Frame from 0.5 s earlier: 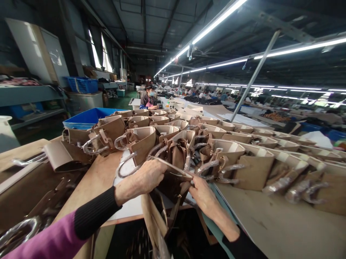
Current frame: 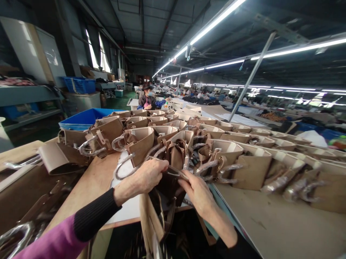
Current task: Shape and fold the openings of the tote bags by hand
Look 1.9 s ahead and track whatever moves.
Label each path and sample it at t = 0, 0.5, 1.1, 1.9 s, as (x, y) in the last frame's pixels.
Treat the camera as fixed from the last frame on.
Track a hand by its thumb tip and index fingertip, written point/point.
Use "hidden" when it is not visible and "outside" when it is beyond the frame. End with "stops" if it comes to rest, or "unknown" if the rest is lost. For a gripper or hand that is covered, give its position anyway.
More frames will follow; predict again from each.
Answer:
tan leather tote bag: (164, 198) (169, 192) (169, 192) (167, 195)
left hand: (157, 175)/(161, 175) (165, 176)/(183, 176) (165, 176)/(185, 172) (168, 176)/(178, 181)
right hand: (182, 181)/(178, 178) (183, 173)/(185, 177) (185, 174)/(186, 178) unknown

